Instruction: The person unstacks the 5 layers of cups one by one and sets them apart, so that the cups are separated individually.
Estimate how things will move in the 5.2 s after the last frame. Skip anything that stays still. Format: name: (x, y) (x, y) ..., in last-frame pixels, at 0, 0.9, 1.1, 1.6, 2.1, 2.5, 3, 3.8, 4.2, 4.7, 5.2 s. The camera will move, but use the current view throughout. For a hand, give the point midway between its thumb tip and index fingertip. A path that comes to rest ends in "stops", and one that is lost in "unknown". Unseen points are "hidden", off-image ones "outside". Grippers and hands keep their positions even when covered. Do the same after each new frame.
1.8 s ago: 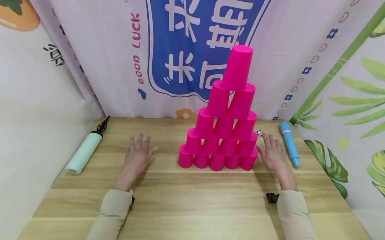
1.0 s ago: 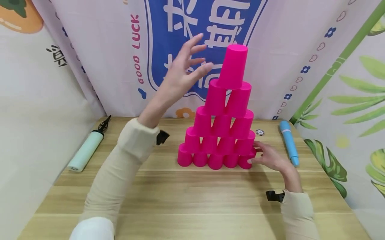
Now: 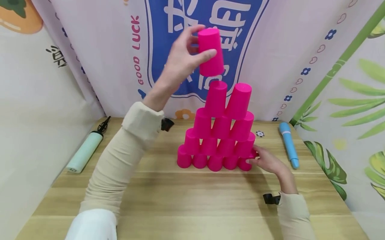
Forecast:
pink plastic cup: (211, 52) (154, 128) (153, 129) stops
pink plastic cup: (216, 99) (216, 99) (216, 99) (216, 99) (215, 99) (206, 89) (142, 105) (137, 130) stops
left hand: (203, 43) (149, 122) (148, 124) (157, 97) (212, 90) (200, 83) (133, 98) (130, 125) (126, 112) (220, 87) (235, 94)

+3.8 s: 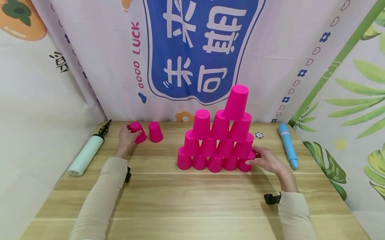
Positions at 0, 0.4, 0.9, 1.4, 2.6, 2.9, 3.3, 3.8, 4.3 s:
pink plastic cup: (236, 103) (236, 103) (236, 103) (237, 102) (168, 96) (170, 117) (172, 128) (170, 128) (167, 129)
left hand: (131, 128) (126, 115) (217, 88) (232, 95) (162, 91) (164, 113) (166, 124) (163, 123) (182, 106)

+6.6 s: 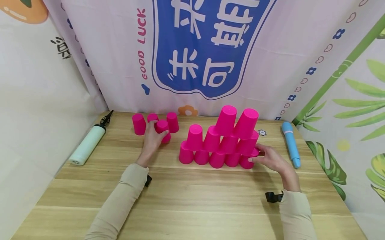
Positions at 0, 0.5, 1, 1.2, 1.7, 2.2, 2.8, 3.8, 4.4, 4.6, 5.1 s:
pink plastic cup: (226, 121) (226, 121) (226, 121) (226, 121) (226, 121) (226, 120) (227, 120) (156, 112) (139, 127) (141, 133) (144, 133)
left hand: (157, 126) (157, 126) (156, 128) (156, 128) (188, 106) (222, 114) (223, 115) (148, 107) (132, 123) (134, 128) (138, 128)

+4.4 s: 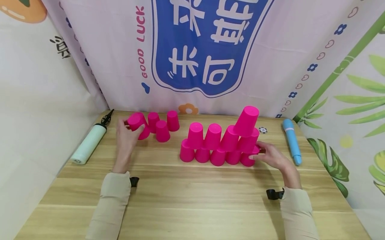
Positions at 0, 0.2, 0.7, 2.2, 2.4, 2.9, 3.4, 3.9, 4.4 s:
pink plastic cup: (139, 126) (141, 132) (145, 132) stops
pink plastic cup: (247, 121) (247, 121) (247, 121) (247, 121) (247, 121) (248, 119) (248, 118) (214, 107) (162, 121)
left hand: (132, 122) (134, 127) (138, 127) (193, 104) (228, 109) (246, 113) (243, 114) (211, 104) (157, 118)

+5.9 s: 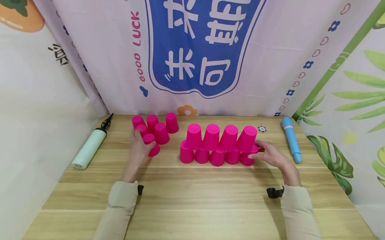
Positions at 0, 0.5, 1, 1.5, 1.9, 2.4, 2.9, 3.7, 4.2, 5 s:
pink plastic cup: (194, 137) (194, 137) (192, 134) (163, 121) (119, 123) (120, 138) (124, 139) (123, 138) stops
left hand: (142, 135) (182, 123) (189, 130) (160, 117) (114, 118) (112, 132) (117, 134) (135, 115) (203, 128) (208, 129)

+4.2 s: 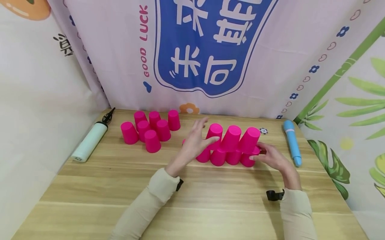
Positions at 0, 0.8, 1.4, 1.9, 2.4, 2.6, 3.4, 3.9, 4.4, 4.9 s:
pink plastic cup: (214, 136) (214, 134) (180, 126) (142, 125) (132, 134) (134, 136) (136, 142) stops
left hand: (207, 127) (212, 128) (177, 119) (138, 119) (126, 126) (127, 129) (131, 136) (148, 123) (222, 130) (227, 133)

